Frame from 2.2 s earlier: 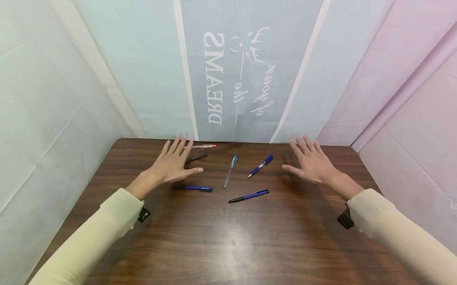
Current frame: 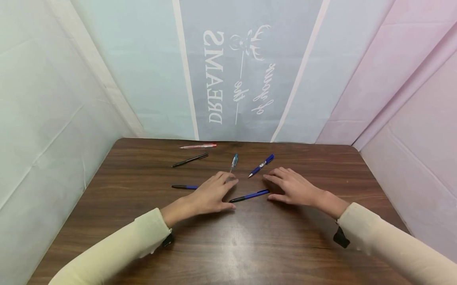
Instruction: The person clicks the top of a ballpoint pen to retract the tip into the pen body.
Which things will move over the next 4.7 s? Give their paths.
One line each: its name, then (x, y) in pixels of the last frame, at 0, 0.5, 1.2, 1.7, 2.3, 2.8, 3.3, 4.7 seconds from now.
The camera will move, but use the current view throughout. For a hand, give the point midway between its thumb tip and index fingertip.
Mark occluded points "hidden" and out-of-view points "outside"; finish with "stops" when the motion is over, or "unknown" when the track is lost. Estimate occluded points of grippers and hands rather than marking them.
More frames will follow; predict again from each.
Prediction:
blue pen with black grip: (249, 196) (249, 196) (250, 196) (250, 195) (252, 190) (252, 185) (251, 182) (267, 192)
left hand: (240, 195) (243, 198) (242, 201) (242, 200) (244, 199) (248, 197) (251, 196) (274, 204)
right hand: (270, 189) (268, 192) (265, 194) (265, 194) (266, 184) (263, 172) (259, 165) (268, 174)

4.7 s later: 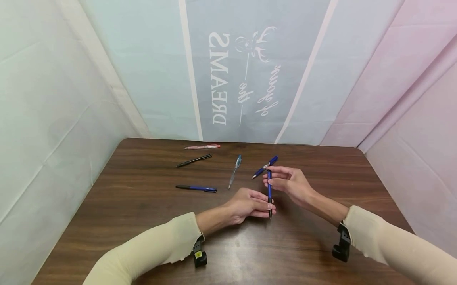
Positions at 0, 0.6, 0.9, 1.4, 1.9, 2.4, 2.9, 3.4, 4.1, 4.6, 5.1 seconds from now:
blue pen with black grip: (270, 194) (271, 198) (272, 198) (273, 202) (272, 205) (272, 208) (272, 209) stops
left hand: (277, 207) (278, 212) (279, 214) (279, 220) (278, 224) (277, 225) (276, 225) (277, 226) (273, 217) (265, 192) (259, 178)
right hand: (272, 176) (273, 180) (274, 181) (274, 185) (275, 189) (275, 192) (274, 194) (276, 194) (281, 185) (286, 171) (286, 163)

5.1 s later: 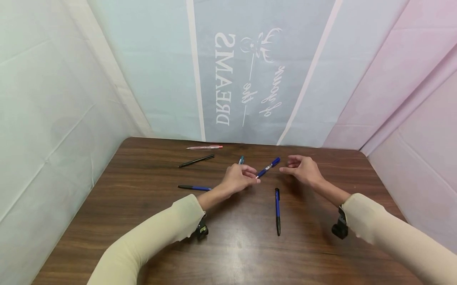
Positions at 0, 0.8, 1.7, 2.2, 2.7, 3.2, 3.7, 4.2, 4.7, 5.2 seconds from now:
left hand: (262, 178) (263, 172) (267, 172) (266, 173) (266, 173) (267, 175) (270, 176) (272, 174) (276, 178) (277, 181)
right hand: (289, 164) (285, 159) (282, 159) (281, 159) (279, 155) (278, 154) (276, 152) (273, 150) (273, 155) (272, 157)

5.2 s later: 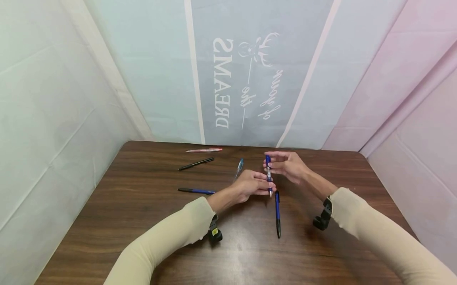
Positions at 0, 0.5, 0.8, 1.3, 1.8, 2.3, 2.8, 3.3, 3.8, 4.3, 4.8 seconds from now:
blue and white pen: (269, 175) (268, 176) (268, 177) (267, 178) (267, 179) (265, 186) (264, 191) (263, 197) (262, 204) (261, 206) (261, 207)
left hand: (277, 184) (276, 186) (275, 186) (274, 186) (274, 189) (272, 196) (270, 202) (269, 210) (268, 218) (266, 222) (266, 222)
right hand: (272, 159) (272, 161) (271, 161) (270, 162) (274, 165) (271, 169) (267, 174) (267, 181) (267, 186) (266, 190) (264, 190)

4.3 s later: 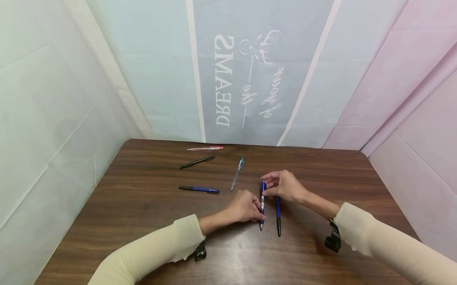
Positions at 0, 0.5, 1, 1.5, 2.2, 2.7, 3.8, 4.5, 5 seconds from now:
left hand: (267, 220) (267, 220) (266, 220) (265, 221) (261, 216) (250, 192) (233, 168) (238, 171) (239, 173)
right hand: (267, 188) (265, 189) (264, 189) (263, 190) (260, 182) (260, 168) (252, 157) (247, 158) (245, 160)

